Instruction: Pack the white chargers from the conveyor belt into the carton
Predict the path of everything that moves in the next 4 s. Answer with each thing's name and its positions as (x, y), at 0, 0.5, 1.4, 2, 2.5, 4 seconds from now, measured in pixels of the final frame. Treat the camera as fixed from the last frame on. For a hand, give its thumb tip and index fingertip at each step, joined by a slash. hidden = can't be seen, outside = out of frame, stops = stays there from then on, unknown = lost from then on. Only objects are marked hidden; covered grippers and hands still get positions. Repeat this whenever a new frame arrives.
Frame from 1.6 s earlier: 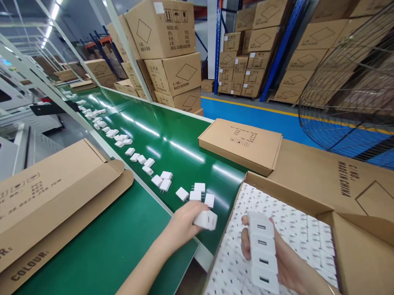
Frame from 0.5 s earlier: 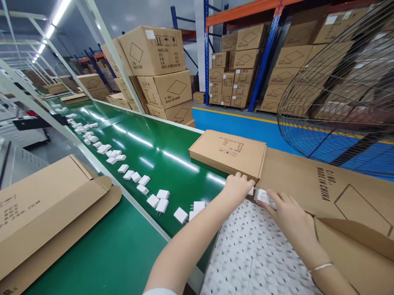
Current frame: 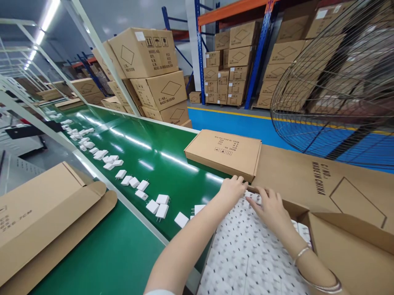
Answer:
bunch of white chargers: hidden hidden (191, 232) (198, 230) (197, 251) (290, 210)
bunch of white chargers: hidden hidden (209, 223) (221, 230) (237, 241) (307, 218)
left hand: (241, 190)/(248, 183) (202, 204)/(205, 202) (184, 236)/(191, 227) (202, 239)/(200, 224) (187, 231)/(203, 237) (286, 213)/(285, 205)
right hand: (250, 196)/(254, 189) (260, 194)/(263, 189) (214, 226)/(203, 217) (212, 207)/(204, 206) (237, 230)/(233, 234) (299, 221)/(301, 209)

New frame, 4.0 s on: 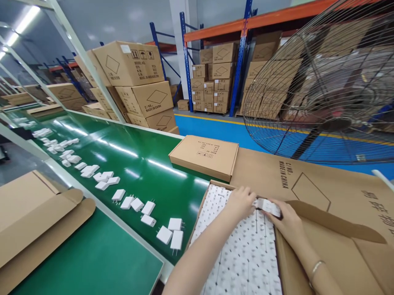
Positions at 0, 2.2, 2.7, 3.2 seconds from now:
carton filled with white chargers: (243, 242) hidden outside outside

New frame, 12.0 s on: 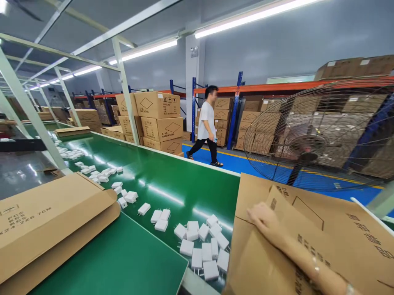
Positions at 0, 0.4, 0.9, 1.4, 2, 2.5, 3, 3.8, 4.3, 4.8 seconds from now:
flat brown cardboard carton: (283, 254) (274, 241) (266, 229) stops
bunch of white chargers: hidden hidden hidden hidden (204, 216) (206, 216) (235, 286) hidden hidden hidden
bunch of white chargers: hidden hidden hidden (216, 216) (225, 217) (222, 218) (263, 286) hidden hidden hidden

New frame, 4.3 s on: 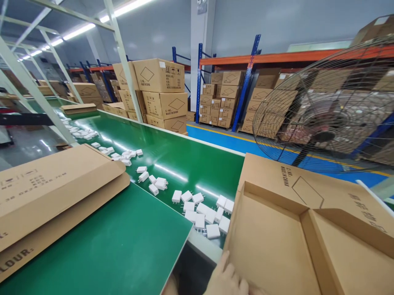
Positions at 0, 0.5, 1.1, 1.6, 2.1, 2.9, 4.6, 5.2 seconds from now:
bunch of white chargers: hidden hidden (206, 191) (196, 196) (205, 205) (230, 266) hidden hidden
bunch of white chargers: hidden hidden (220, 203) (228, 206) (226, 206) (266, 245) hidden hidden
left hand: (241, 287)/(239, 292) (229, 235)/(233, 224) (204, 197)/(204, 189) (197, 209)/(205, 206) (206, 215)/(208, 202) outside/(237, 250) (213, 231)/(217, 229) (213, 245)/(220, 228)

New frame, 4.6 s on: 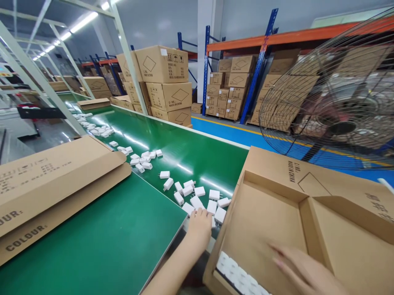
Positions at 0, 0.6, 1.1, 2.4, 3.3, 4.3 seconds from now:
white USB charger: hidden (210, 228) (204, 242) hidden hidden hidden
white USB charger: (224, 202) (224, 202) (225, 234) hidden hidden hidden
bunch of white chargers: hidden hidden hidden hidden (203, 194) (199, 235)
bunch of white chargers: hidden hidden hidden hidden (223, 191) (224, 203)
left hand: (207, 222)/(212, 220) (204, 235)/(212, 220) (203, 246)/(206, 230) (215, 230)/(220, 225) (203, 207)/(207, 203) (205, 248)/(203, 226)

